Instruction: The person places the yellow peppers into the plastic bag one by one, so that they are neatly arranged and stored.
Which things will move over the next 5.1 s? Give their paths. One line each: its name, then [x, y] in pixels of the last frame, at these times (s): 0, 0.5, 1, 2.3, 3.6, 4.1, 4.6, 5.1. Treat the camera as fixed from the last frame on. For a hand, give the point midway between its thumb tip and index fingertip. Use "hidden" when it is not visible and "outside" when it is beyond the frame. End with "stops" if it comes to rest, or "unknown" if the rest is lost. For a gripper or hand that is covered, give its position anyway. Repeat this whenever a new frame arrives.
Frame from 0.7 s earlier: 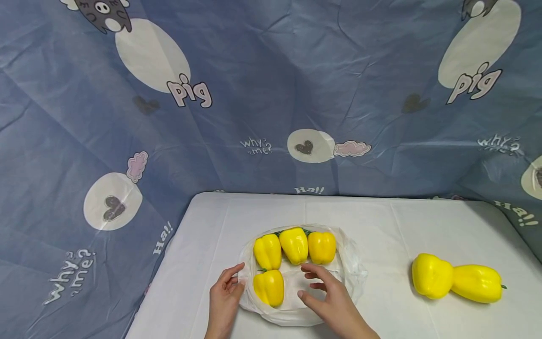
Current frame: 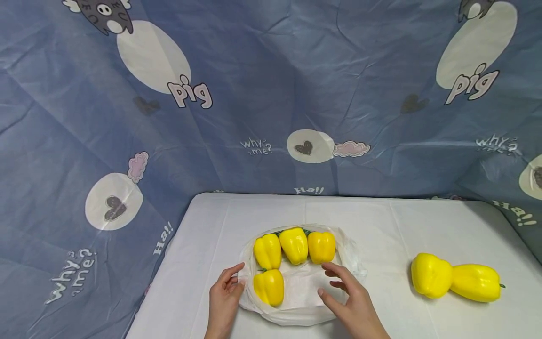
right hand: [313, 276] [330, 277] [350, 276] [408, 277] [434, 267] [426, 262] [424, 263] [424, 266]

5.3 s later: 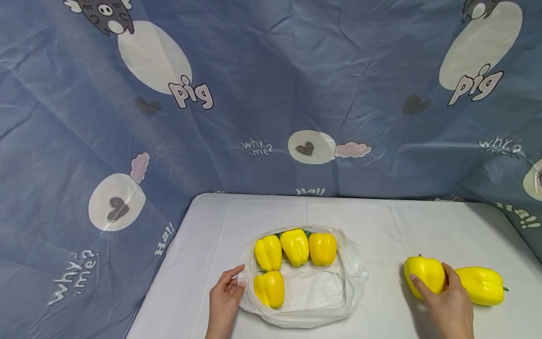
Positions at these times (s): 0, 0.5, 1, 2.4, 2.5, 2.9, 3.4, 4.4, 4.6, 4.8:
yellow bell pepper: [424, 277] [421, 278] [415, 276] [394, 270] [393, 270] [389, 269] [383, 269] [366, 269] [364, 269] [359, 269]
right hand: [425, 269] [423, 270] [418, 268] [400, 263] [399, 262] [395, 262] [389, 260] [367, 258] [364, 258] [359, 259]

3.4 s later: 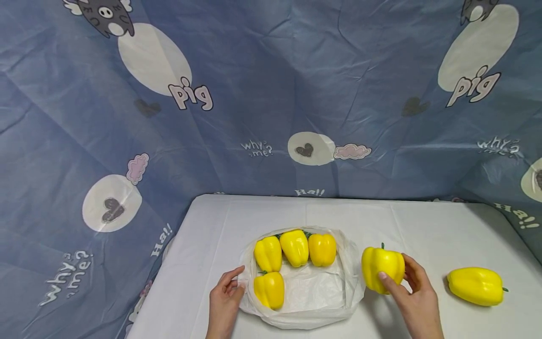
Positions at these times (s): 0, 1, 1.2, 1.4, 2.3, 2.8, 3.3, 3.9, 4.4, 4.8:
yellow bell pepper: [383, 269] [366, 270] [363, 270] [358, 269] [340, 276] [331, 279] [323, 281] [316, 282] [310, 284] [307, 285]
right hand: [388, 260] [367, 259] [364, 258] [358, 259] [339, 266] [328, 269] [319, 270] [310, 273] [304, 275] [300, 276]

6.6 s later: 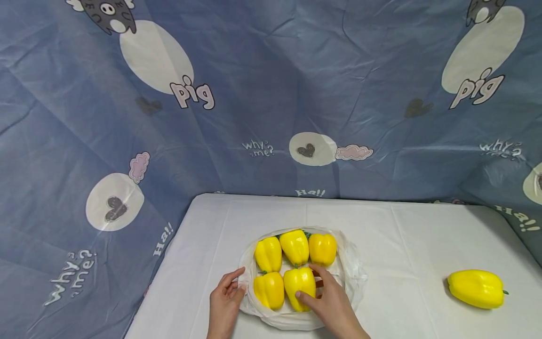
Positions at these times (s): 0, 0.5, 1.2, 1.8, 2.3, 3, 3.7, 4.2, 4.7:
right hand: [295, 278] [303, 277] [319, 275] [336, 277] [350, 275] [378, 276] [406, 282] [441, 291] [474, 300]

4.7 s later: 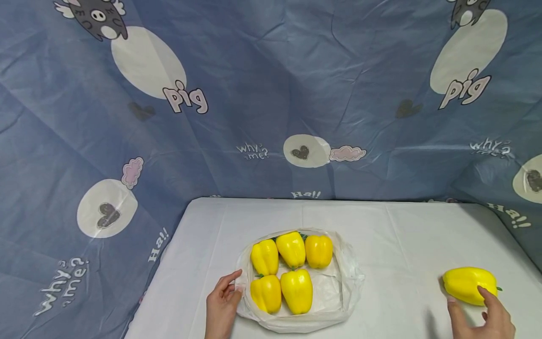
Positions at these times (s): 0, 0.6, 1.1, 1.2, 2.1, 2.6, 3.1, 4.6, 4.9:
yellow bell pepper: [470, 286] [470, 286] [470, 286] [470, 286] [468, 282] [466, 280] [462, 279] [435, 274] [429, 273]
right hand: [469, 298] [493, 300] [491, 292] [489, 292] [477, 291] [471, 287] [467, 284] [442, 272] [435, 269]

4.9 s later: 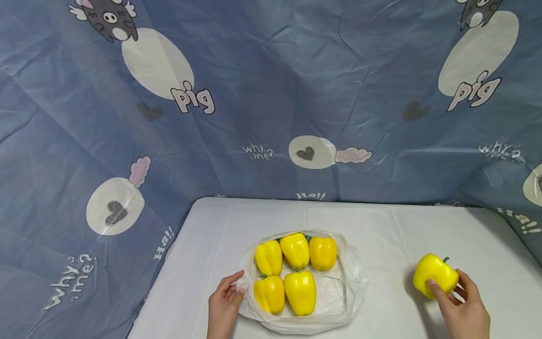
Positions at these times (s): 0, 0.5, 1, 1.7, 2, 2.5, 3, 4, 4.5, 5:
yellow bell pepper: [435, 277] [425, 276] [418, 276] [403, 276] [399, 277] [389, 278] [379, 279] [365, 279] [353, 281] [344, 286]
right hand: [441, 273] [431, 270] [421, 269] [404, 269] [399, 269] [388, 269] [378, 270] [361, 269] [348, 272] [338, 277]

